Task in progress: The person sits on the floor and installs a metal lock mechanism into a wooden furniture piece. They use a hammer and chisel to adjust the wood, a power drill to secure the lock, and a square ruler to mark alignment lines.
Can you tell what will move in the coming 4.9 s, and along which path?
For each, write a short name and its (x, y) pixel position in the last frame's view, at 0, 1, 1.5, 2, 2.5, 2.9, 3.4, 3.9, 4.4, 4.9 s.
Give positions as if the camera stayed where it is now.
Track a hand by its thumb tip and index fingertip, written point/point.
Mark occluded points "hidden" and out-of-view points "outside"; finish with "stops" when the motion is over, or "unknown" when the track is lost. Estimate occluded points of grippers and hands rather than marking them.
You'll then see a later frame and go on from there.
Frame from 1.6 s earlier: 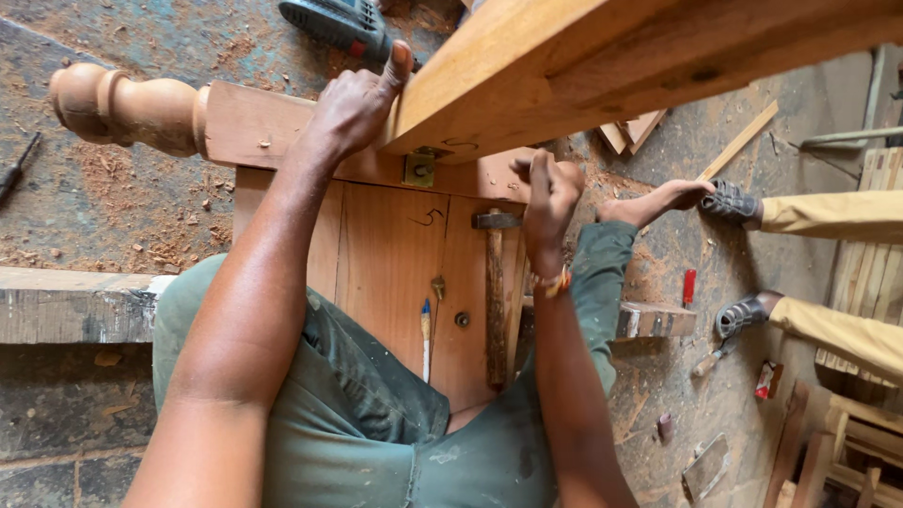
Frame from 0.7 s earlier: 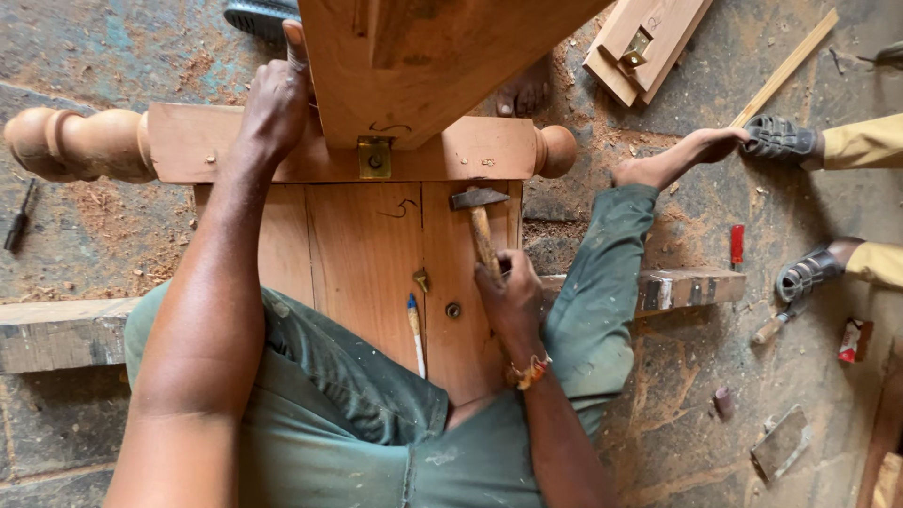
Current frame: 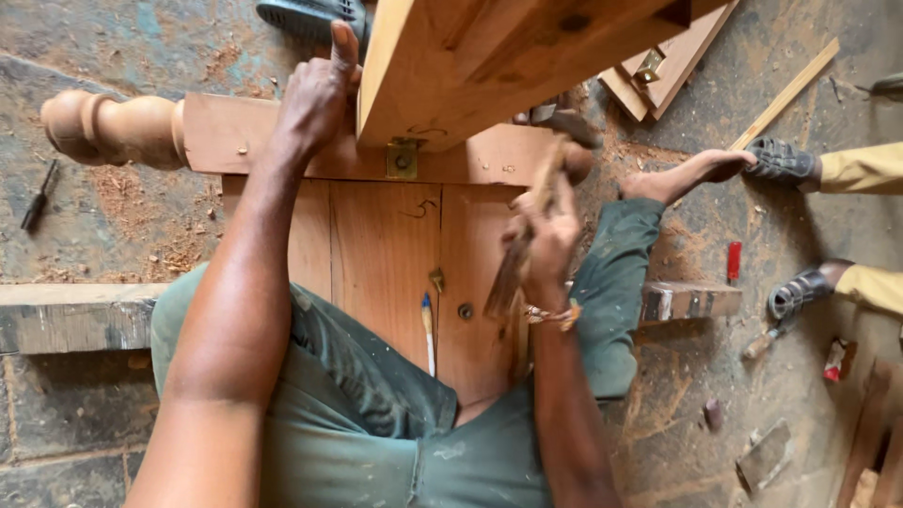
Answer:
wooden-handled hammer: (536, 205) (506, 259) (516, 256) stops
white pen with blue end: (427, 333) (427, 333) (417, 337) (491, 244) (507, 172) (533, 170) (496, 152) (478, 153) stops
left hand: (333, 41)/(339, 111) (326, 38)/(347, 100) (333, 45)/(351, 104) (326, 45)/(340, 113) (313, 64)/(329, 127) stops
right hand: (511, 212)/(526, 172) (494, 266)/(512, 233) (411, 341)/(428, 340) (477, 236)/(481, 220) (482, 168)/(496, 150) (515, 172)/(591, 137) (482, 156)/(527, 140) (465, 160)/(490, 145) (463, 156)/(472, 143) (465, 158)/(476, 144)

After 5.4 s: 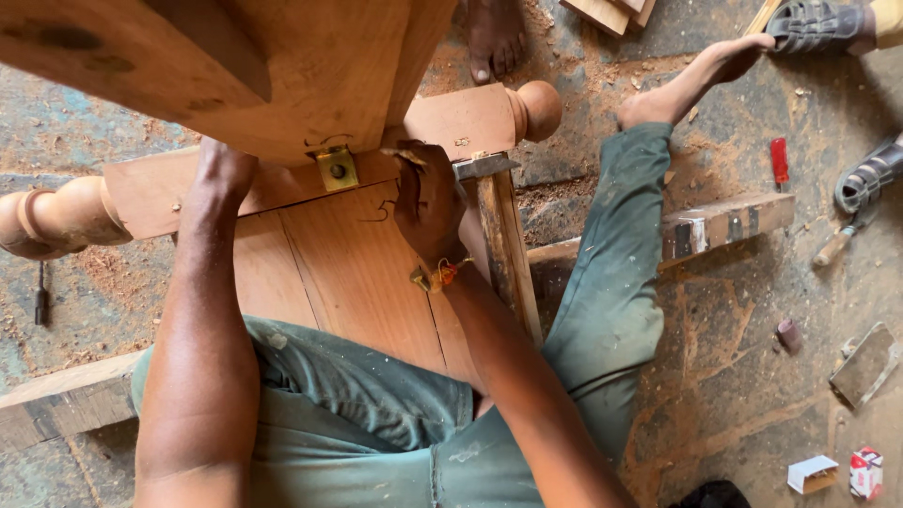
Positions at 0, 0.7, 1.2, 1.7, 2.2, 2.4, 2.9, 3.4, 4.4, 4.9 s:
white pen with blue end: (406, 155) (400, 136) (402, 147) (399, 143) (424, 157) (408, 259) (403, 309) (429, 340) stops
left hand: (200, 98)/(263, 149) (199, 96)/(264, 147) (201, 98)/(265, 147) (200, 94)/(265, 145) (193, 87)/(262, 138) (195, 73)/(264, 127) (158, 42)/(264, 87) (203, 49)/(286, 89) (370, 294)/(339, 296) (395, 345)/(354, 334)
right hand: (405, 153)/(406, 139) (397, 145)/(397, 130) (399, 155)/(402, 140) (396, 143)/(397, 127) (420, 171)/(436, 141) (411, 274)/(398, 225) (384, 326)/(368, 264) (350, 257)/(354, 215) (482, 301)/(501, 272) (505, 304)/(511, 278)

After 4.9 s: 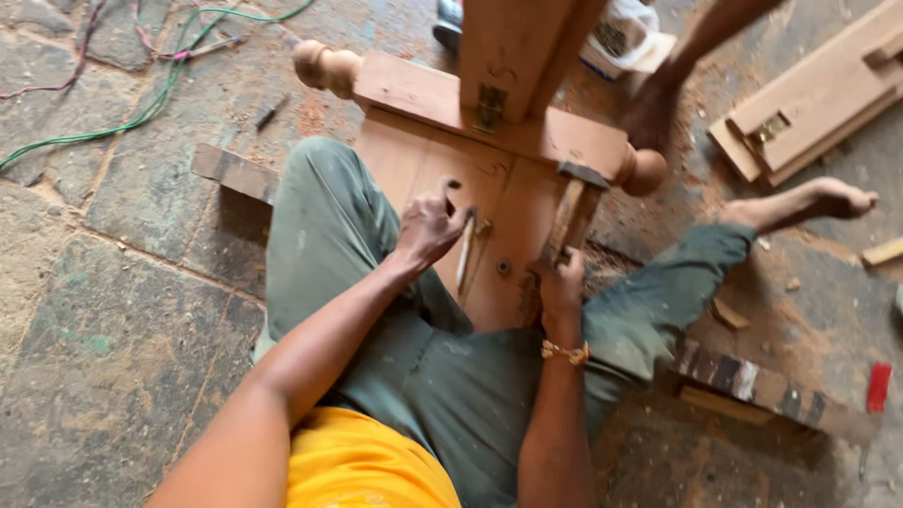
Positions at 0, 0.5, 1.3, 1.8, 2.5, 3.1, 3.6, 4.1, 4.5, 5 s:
wooden-handled hammer: (562, 233) (559, 218) (571, 221) (627, 19) (506, 45) outside (497, 45) outside (457, 7) (496, 42)
small dark metal chisel: (271, 111) (271, 111) (317, 59) (462, 112) (494, 100) (494, 97) (491, 104) (497, 106) stops
left hand: (462, 199)/(443, 177) (266, 119)/(244, 106) (299, 64)/(309, 44) (474, 105)/(472, 104) (505, 92)/(501, 93) (504, 92)/(502, 91) (502, 94)/(500, 92) (510, 98)/(507, 99) stops
right hand: (536, 258)/(551, 249) (527, 239)/(538, 245) (550, 233)/(560, 239) (621, 66)/(642, 6) (536, 47)/(497, 32) (483, 6)/outside (522, 29)/(498, 35) (484, 13)/outside (495, 25)/(463, 6) (543, 35)/(495, 34)

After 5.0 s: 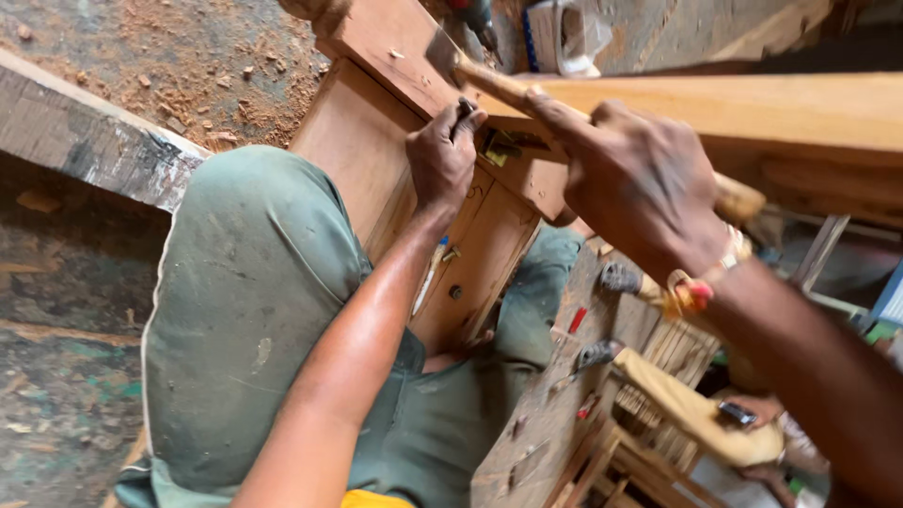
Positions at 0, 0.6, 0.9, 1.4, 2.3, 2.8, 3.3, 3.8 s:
wooden-handled hammer: (543, 110) (533, 84) (541, 90) (553, 223) (604, 314) (604, 314) (527, 353) (518, 343)
small dark metal chisel: (461, 114) (460, 110) (463, 111) (450, 110) (447, 113) (439, 89) (446, 111) (437, 109)
left hand: (480, 105)/(472, 104) (478, 102)/(469, 100) (483, 106)/(472, 103) (470, 95)/(464, 103) (467, 99)/(452, 102) (459, 71)/(447, 79) (469, 96)/(453, 99) (457, 94)/(444, 92)
right hand: (595, 127)/(539, 86) (583, 147)/(552, 82) (575, 143)/(548, 93) (555, 284)/(568, 245) (564, 305)/(563, 282) (584, 319)/(543, 266) (473, 349)/(503, 329) (465, 347)/(491, 323)

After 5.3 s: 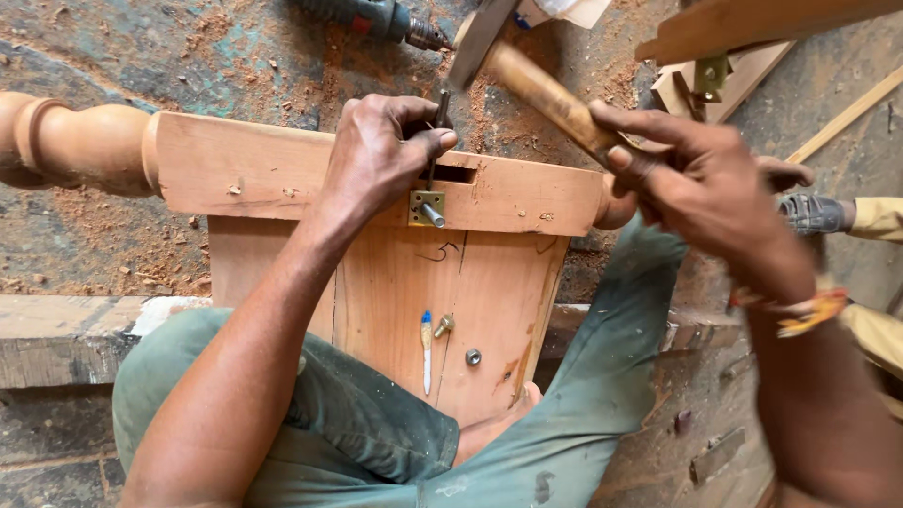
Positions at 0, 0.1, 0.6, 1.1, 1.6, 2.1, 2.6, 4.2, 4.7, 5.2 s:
wooden-handled hammer: (567, 110) (575, 93) (590, 8) (591, 33) (557, 53) (704, 23) (570, 215) (520, 335) hidden hidden
steel nut: (473, 357) (473, 357) (473, 357) (473, 357) (473, 357) (473, 357) (473, 357) (473, 357) (474, 246) (430, 192)
left hand: (452, 132)/(445, 119) (453, 131)/(444, 119) (453, 127)/(445, 117) (452, 127)/(441, 112) (453, 130)/(442, 116) (456, 130)/(444, 118) (443, 108)/(434, 112) unknown
right hand: (633, 149)/(605, 111) (654, 118)/(620, 81) (665, 63)/(627, 38) (644, 76)/(607, 33) (687, 82)/(627, 49) (691, 49)/(659, 47) (617, 263)/(610, 223) (518, 379)/(531, 357) (472, 261)/(481, 244) (423, 203)/(429, 172)

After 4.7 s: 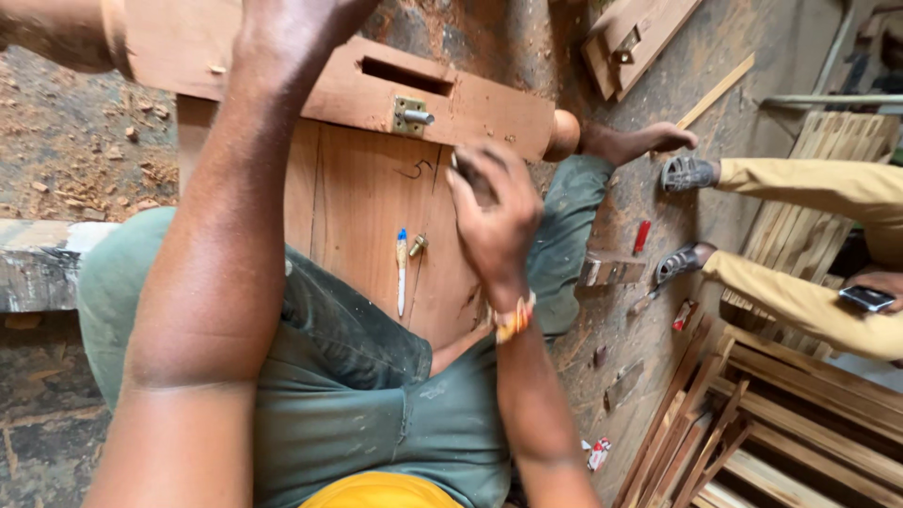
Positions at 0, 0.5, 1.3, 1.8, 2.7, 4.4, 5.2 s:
wooden-handled hammer: hidden hidden hidden hidden (552, 88) (518, 122) (570, 50)
steel nut: (459, 161) (416, 106) (420, 111) (437, 125) stops
right hand: (456, 176)/(466, 156) (412, 117)/(420, 84) (400, 144)/(443, 118) (421, 169)/(456, 121) (590, 118)/(568, 79) (569, 143)/(543, 118) (603, 93)/(592, 50)

